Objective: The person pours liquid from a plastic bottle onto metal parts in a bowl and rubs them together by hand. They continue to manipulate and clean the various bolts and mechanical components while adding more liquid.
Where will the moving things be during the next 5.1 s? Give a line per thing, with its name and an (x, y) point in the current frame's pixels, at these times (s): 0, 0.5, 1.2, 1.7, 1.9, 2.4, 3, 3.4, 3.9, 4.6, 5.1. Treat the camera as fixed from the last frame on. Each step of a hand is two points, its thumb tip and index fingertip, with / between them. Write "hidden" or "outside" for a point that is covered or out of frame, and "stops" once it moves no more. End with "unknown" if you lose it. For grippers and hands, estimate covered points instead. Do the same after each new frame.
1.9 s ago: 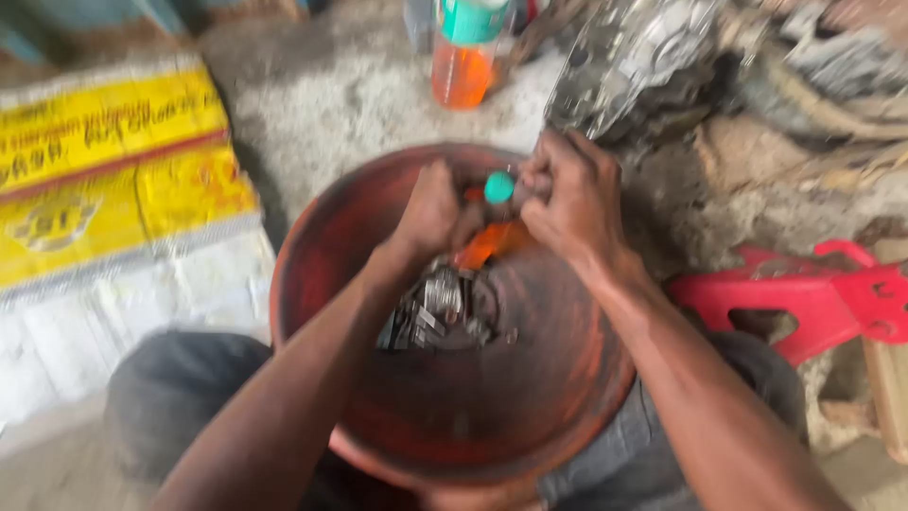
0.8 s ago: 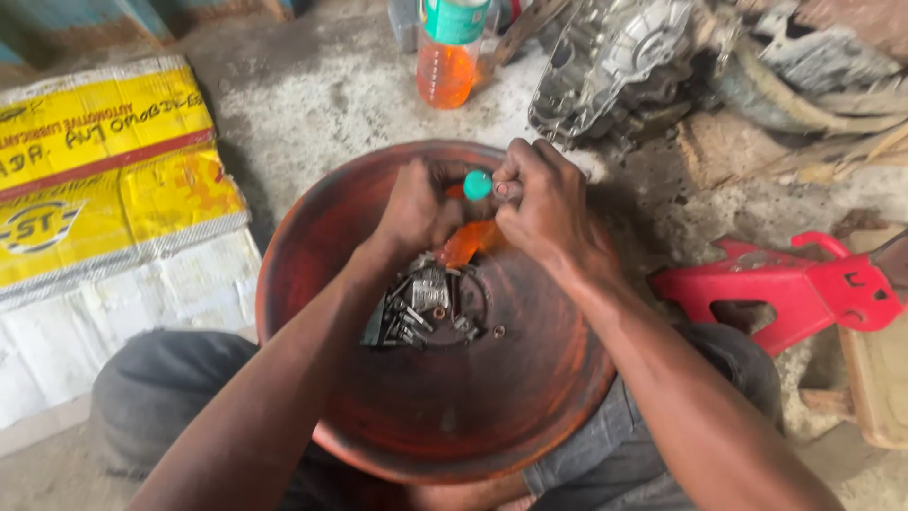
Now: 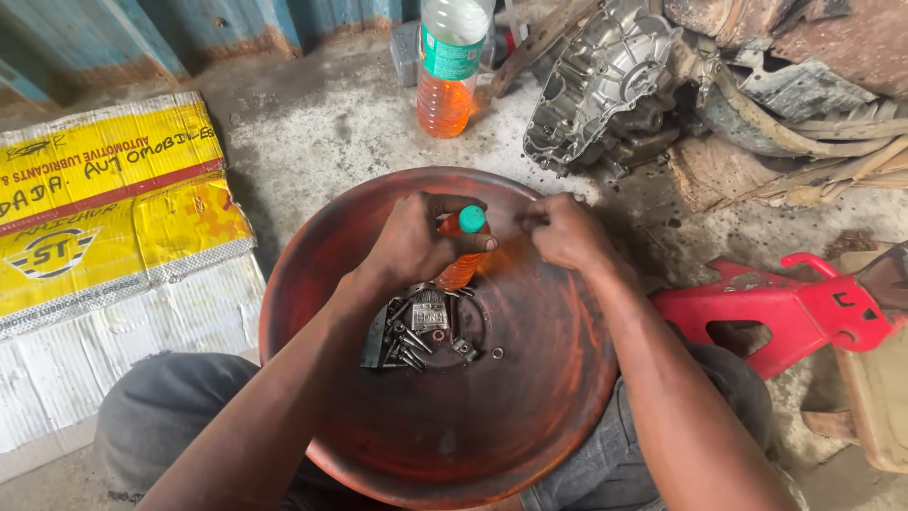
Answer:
small plastic bottle of orange liquid with green cap: (464, 253) (485, 219) (553, 181) (535, 182) (535, 180) (534, 183) (529, 184) (540, 175) (552, 178) (555, 169) (548, 179)
small metal bracket with a hole: hidden hidden hidden (409, 283) (404, 280) (402, 269) (400, 257) (404, 237) (417, 234) (406, 235) (406, 235)
left hand: (488, 248)/(476, 218) (511, 254)/(504, 196) (408, 280)/(404, 272) (401, 258)/(417, 266) (404, 248)/(417, 273) (403, 308)/(392, 303) (408, 262)/(413, 279) (391, 275)/(397, 270) (423, 275)/(429, 270) (424, 279)/(429, 269) (417, 274)/(431, 273)
right hand: (528, 225)/(518, 215) (505, 174)/(478, 186) (519, 205)/(534, 180) (494, 216)/(514, 181) (497, 217)/(521, 174) (494, 217)/(517, 175) (491, 219)/(515, 174) (502, 206)/(526, 169) (513, 205)/(535, 170) (520, 199)/(538, 170) (512, 206)/(530, 173)

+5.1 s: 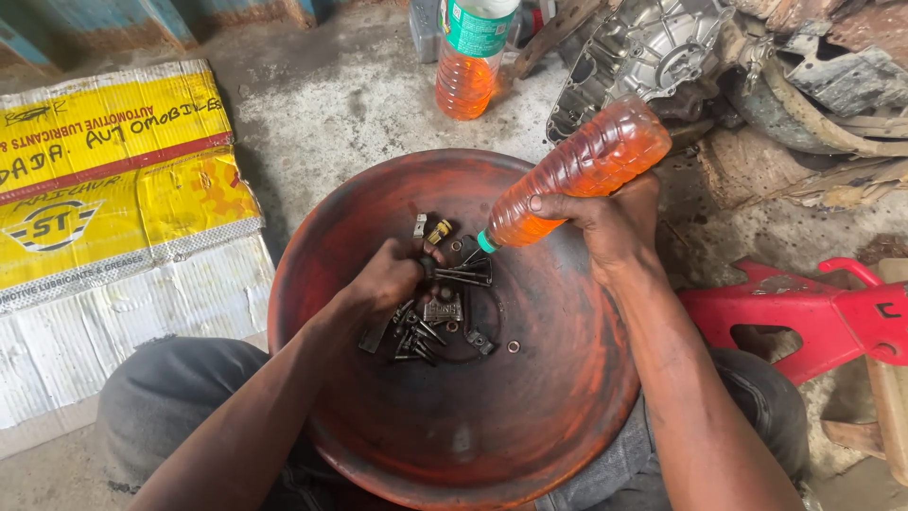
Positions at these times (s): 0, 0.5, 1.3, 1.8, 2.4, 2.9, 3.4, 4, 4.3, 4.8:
round metal bearing ring: hidden (431, 276) (439, 264) (439, 261) (420, 260) (429, 262) (428, 263) (424, 267) (426, 262) (429, 255)
left hand: (429, 267)/(444, 266) (443, 257)/(454, 272) (438, 247)/(461, 234) (443, 282)/(463, 248) (415, 232)/(431, 247) (434, 236)/(441, 251) (422, 233)/(438, 252) (427, 236)/(441, 242) (450, 256)/(449, 246) (446, 249)/(430, 243)
right hand: (540, 201)/(561, 165) (541, 197)/(563, 158) (560, 194)/(591, 143) (549, 207)/(575, 154) (554, 195)/(574, 152) (547, 201)/(573, 153) (544, 207)/(567, 159) (538, 212)/(571, 157) (545, 201)/(576, 150) (550, 192)/(589, 147)

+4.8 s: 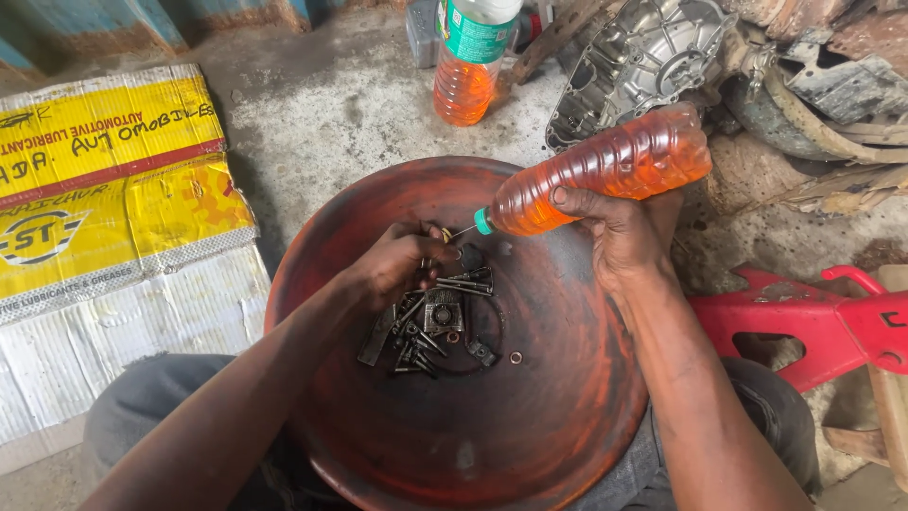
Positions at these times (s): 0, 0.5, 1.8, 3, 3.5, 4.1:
small plastic bottle of orange liquid with green cap: (599, 170) (592, 166) (587, 171) (584, 169) (580, 175) (598, 165)
left hand: (452, 252)/(435, 245) (440, 225)/(458, 238) (448, 246)/(452, 240) (422, 249)/(458, 255) (442, 254)/(442, 244) (450, 247)/(450, 243)
right hand: (561, 195)/(600, 149) (548, 198)/(587, 152) (546, 202)/(576, 156) (545, 204)/(578, 152) (539, 219)/(570, 158) (554, 206)/(592, 148)

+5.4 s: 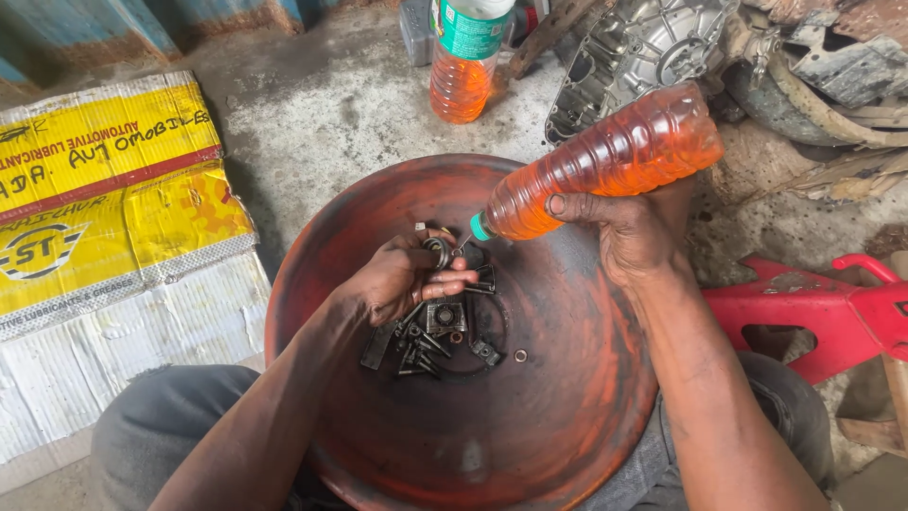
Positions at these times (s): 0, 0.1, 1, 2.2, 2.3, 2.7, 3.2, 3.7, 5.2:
small plastic bottle of orange liquid with green cap: (602, 160) (600, 161) (576, 160) (476, 103) (471, 111) stops
round metal bearing ring: (437, 253) (435, 252) (418, 247) (410, 247) (408, 245) (391, 249) (392, 252) (389, 251) (441, 248)
ribbed rectangular metal piece: (445, 317) (445, 317) (445, 317) (445, 317) (445, 317) (442, 315) (450, 298) hidden (470, 260)
left hand: (441, 253)/(450, 239) (438, 256)/(447, 237) (402, 234)/(419, 230) (402, 225)/(423, 229) (400, 224)/(425, 227) (389, 224)/(407, 221) (392, 224)/(412, 227) (389, 223)/(400, 225) (440, 263)/(442, 229)
right hand: (559, 202)/(595, 148) (558, 202)/(595, 147) (602, 136)/(586, 154) (502, 110)/(466, 122) (526, 113)/(494, 130) (442, 338)/(451, 285) (442, 328)/(434, 302) (458, 276)/(441, 252) (474, 239)/(465, 250)

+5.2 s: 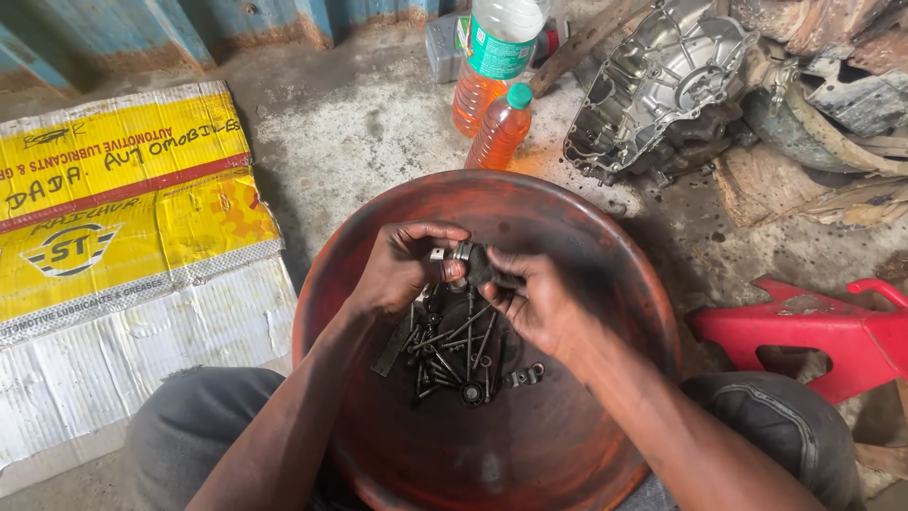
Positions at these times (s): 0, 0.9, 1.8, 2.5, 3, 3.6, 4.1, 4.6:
ribbed rectangular metal piece: (490, 270) (487, 276) (511, 237) (501, 246) (503, 250) (495, 269) stops
left hand: (462, 272)/(464, 238) (454, 264)/(457, 249) (458, 257)/(467, 243) (462, 274)/(468, 250) (464, 279)/(470, 251) (466, 266)/(466, 273) (466, 272)/(474, 254) (464, 264)/(466, 275)
right hand: (495, 249)/(486, 259) (484, 279)/(483, 277) (508, 245)/(499, 227) (490, 261)/(490, 242) (490, 262)/(491, 244) (486, 281)/(481, 253) (489, 282)/(484, 257) (482, 275)/(480, 249)

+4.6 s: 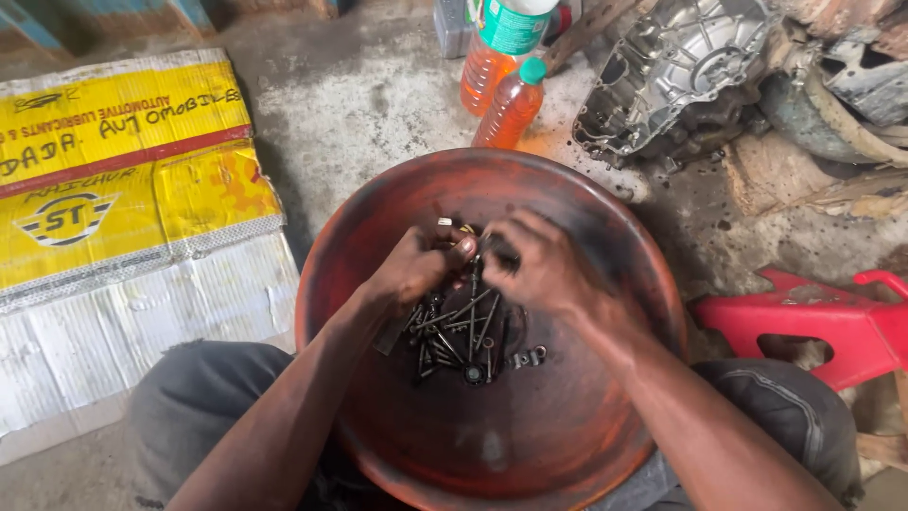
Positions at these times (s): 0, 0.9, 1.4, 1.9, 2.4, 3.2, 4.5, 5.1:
round metal bearing ring: (472, 251) (460, 252) (466, 256) (463, 244) (479, 240) (480, 251) (446, 221) (462, 237)
ribbed rectangular metal piece: (501, 250) (504, 243) (512, 248) (519, 253) (529, 231) (523, 233) (517, 294) (508, 284)
left hand: (473, 244)/(474, 256) (462, 219)/(466, 256) (468, 220)/(474, 248) (456, 224)/(465, 247) (462, 219)/(477, 242) (474, 264)/(483, 245) (435, 226)/(439, 211) (440, 225)/(455, 223)
right hand: (491, 256)/(490, 230) (472, 264)/(474, 231) (477, 277)/(474, 248) (477, 294)/(471, 262) (506, 242)/(506, 235) (502, 247)/(502, 244) (506, 305)/(514, 282) (536, 74)/(494, 102)

